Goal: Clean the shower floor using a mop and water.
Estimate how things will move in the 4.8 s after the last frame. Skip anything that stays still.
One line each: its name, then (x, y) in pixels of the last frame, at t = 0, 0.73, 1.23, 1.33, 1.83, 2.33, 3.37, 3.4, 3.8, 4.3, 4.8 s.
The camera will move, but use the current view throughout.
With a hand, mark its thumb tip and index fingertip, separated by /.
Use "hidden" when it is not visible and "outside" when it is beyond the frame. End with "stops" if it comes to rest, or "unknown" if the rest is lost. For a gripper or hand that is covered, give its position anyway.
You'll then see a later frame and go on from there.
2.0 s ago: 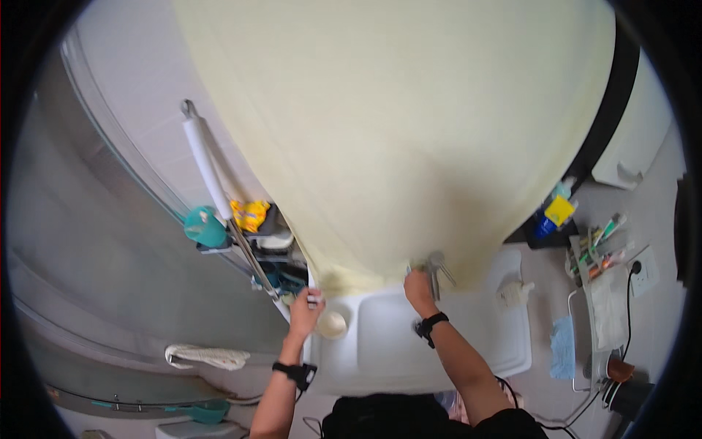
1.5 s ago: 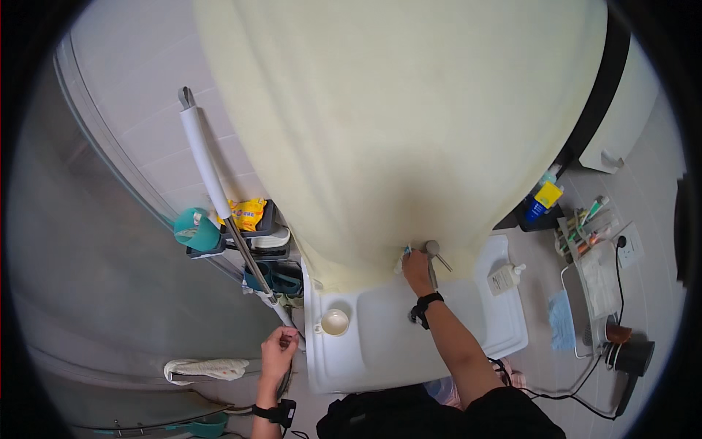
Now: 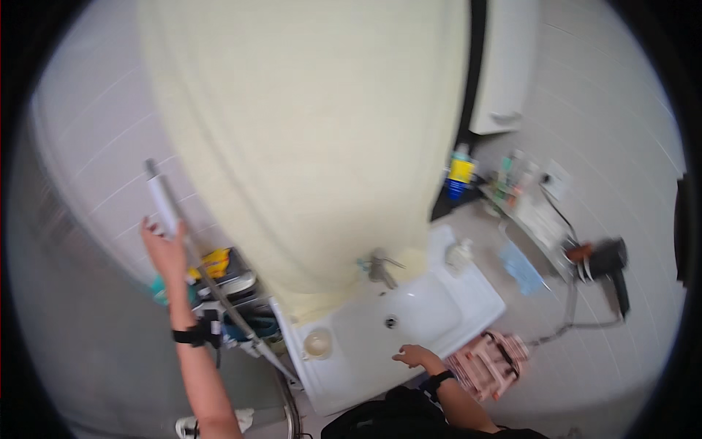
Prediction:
flat mop with white grip: (208, 282) (218, 415) outside outside outside hidden outside outside outside outside hidden
left hand: (179, 222)/(149, 215) (135, 377)/(125, 370) unknown
right hand: (394, 356)/(404, 349) (430, 381)/(441, 367) (449, 426)/(448, 420) (460, 422)/(459, 419) outside outside outside outside outside outside outside

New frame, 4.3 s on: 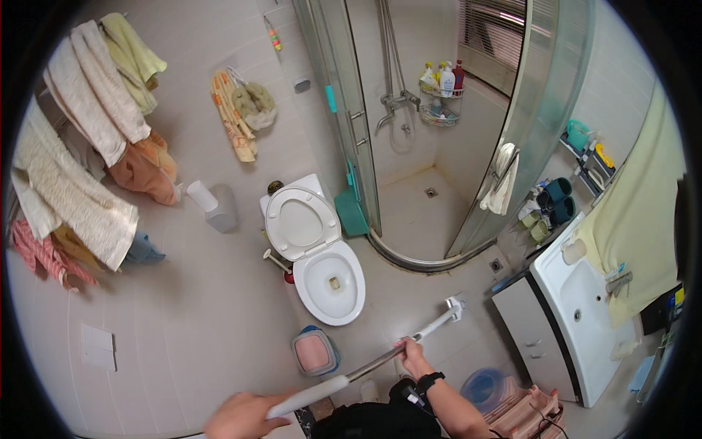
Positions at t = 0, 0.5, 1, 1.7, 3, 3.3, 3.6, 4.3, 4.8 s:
flat mop with white grip: (384, 358) (372, 292) (387, 221) (396, 214) (419, 225) (411, 251) (418, 262) (426, 256) (428, 248)
left hand: (295, 423)/(294, 390) (268, 404)/(261, 372) (340, 251)/(327, 244) (318, 259)/(303, 266) (349, 268)/(339, 279) (348, 271)/(340, 278) (349, 280)/(338, 288) (342, 286)/(343, 285) (353, 271)/(345, 278)
right hand: (404, 336)/(401, 339) (380, 280)/(375, 286) (398, 223)/(402, 230) (385, 220)/(385, 231) (424, 163)/(424, 166) (412, 150)/(411, 155) (398, 120)/(400, 125) (394, 112)/(397, 110) (394, 112)/(399, 110)

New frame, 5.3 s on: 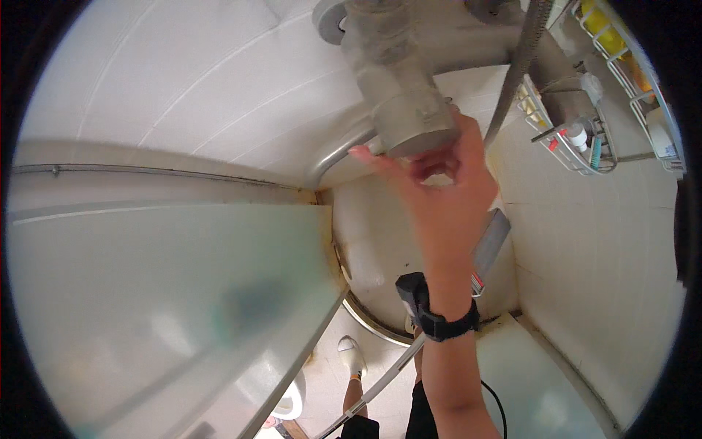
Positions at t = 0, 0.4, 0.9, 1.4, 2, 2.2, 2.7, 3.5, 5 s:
flat mop with white grip: (408, 353) (383, 376) (400, 347) (399, 346) (401, 346) (399, 348) (398, 351) (398, 354) (355, 389)
metal mixer lever handle: (565, 113) (565, 113) (565, 113) (565, 113) (536, 114) (548, 112) (559, 116) (581, 122) (644, 263)
round metal diverter knob: (417, 123) (418, 130) (412, 134) (405, 142) stops
left hand: outside outside outside outside outside outside outside outside (278, 422)/(269, 416)
right hand: (366, 149)/(429, 117) (360, 137)/(403, 139) (423, 155)/(444, 112) (554, 163)/(586, 130) (535, 121)/(529, 145) (537, 122)/(542, 139) (535, 119)/(536, 126) (534, 129)/(545, 130) outside

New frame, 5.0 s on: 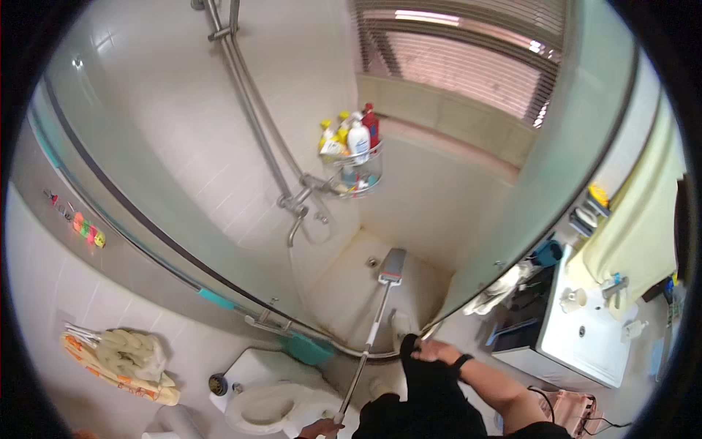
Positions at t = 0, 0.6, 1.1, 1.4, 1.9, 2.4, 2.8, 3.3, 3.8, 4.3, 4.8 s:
flat mop with white grip: (365, 354) (412, 367) (461, 378) (452, 376) (422, 375) (431, 387) (432, 385) (435, 380) (441, 365) (466, 370) (432, 425)
curved metal swivel spout: (294, 229) (294, 229) (294, 229) (294, 229) (294, 229) (289, 232) (293, 231) (304, 226) stops
left hand: (339, 424)/(331, 430) (413, 411)/(402, 423) (470, 404)/(461, 410) (404, 359)/(398, 364) (329, 256)/(315, 259) (298, 237)/(284, 236) (303, 240)/(287, 235) (321, 224)/(302, 234) (359, 308)/(356, 309) (455, 421)/(452, 419) outside
right hand: (410, 350)/(416, 342) (413, 409)/(408, 421) (480, 431)/(484, 421) outside/(501, 435) outside outside outside outside (499, 430)/(511, 426) (502, 421)/(507, 413) outside

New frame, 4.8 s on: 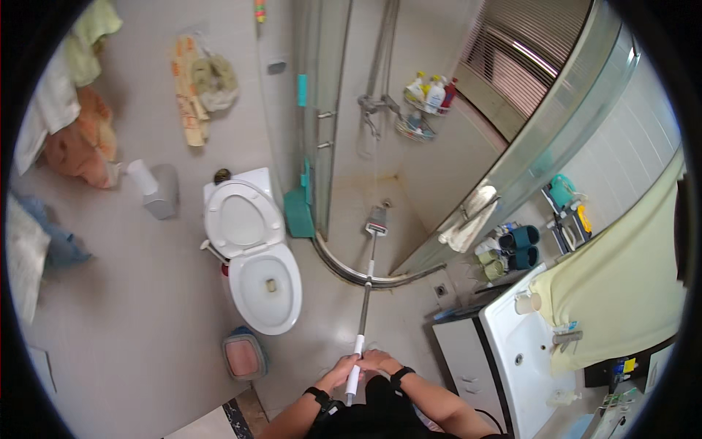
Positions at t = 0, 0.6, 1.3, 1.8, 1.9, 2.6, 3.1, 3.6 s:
flat mop with white grip: (364, 311) (339, 306) (360, 272) (349, 304) (342, 320) (345, 307) (365, 261) (358, 292)
left hand: (360, 352)/(366, 360) (311, 382)/(307, 390) (347, 342)/(337, 354) (324, 384)/(315, 397) (316, 399)/(307, 409) (309, 392)/(301, 399) (346, 334)/(333, 344) (334, 372)/(330, 383)
right hand: (356, 359)/(364, 360) (351, 336)/(358, 339) (343, 300)/(346, 298) (329, 335)/(336, 335) (322, 347)/(329, 346) (323, 340)/(325, 338) (351, 284)/(355, 287) (340, 319)/(343, 319)

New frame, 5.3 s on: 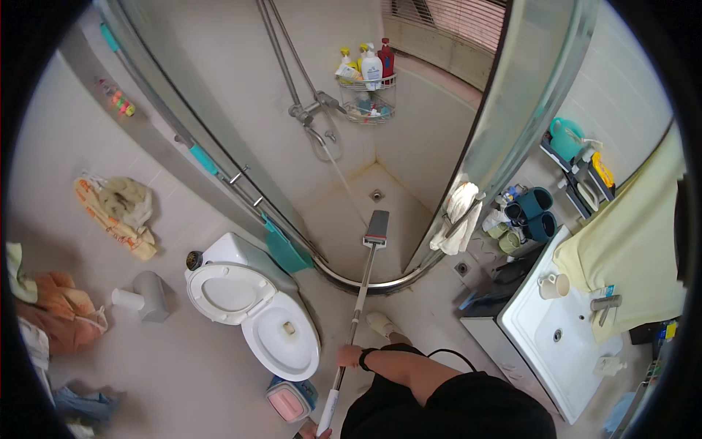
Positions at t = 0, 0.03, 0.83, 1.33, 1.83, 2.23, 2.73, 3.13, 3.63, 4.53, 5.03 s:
flat mop with white grip: (354, 325) (352, 331) (342, 365) (341, 304) (346, 305) (339, 356) (337, 375) (338, 335) (340, 299) (346, 380) (346, 350)
left hand: (326, 432)/(323, 428) (326, 434)/(323, 430) outside (329, 406)/(319, 404) (345, 395)/(340, 399) outside outside (330, 433)/(329, 435) (330, 396)/(327, 404) outside (347, 432)/(342, 437)
right hand: (336, 358)/(349, 362) (336, 362)/(348, 365) (334, 394)/(342, 393) (333, 336)/(340, 338) (342, 332)/(346, 330) (335, 383)/(340, 371) (337, 407)/(336, 399) (339, 371)/(334, 370) (333, 328)/(335, 327) (349, 406)/(345, 390) (352, 378)/(343, 362)

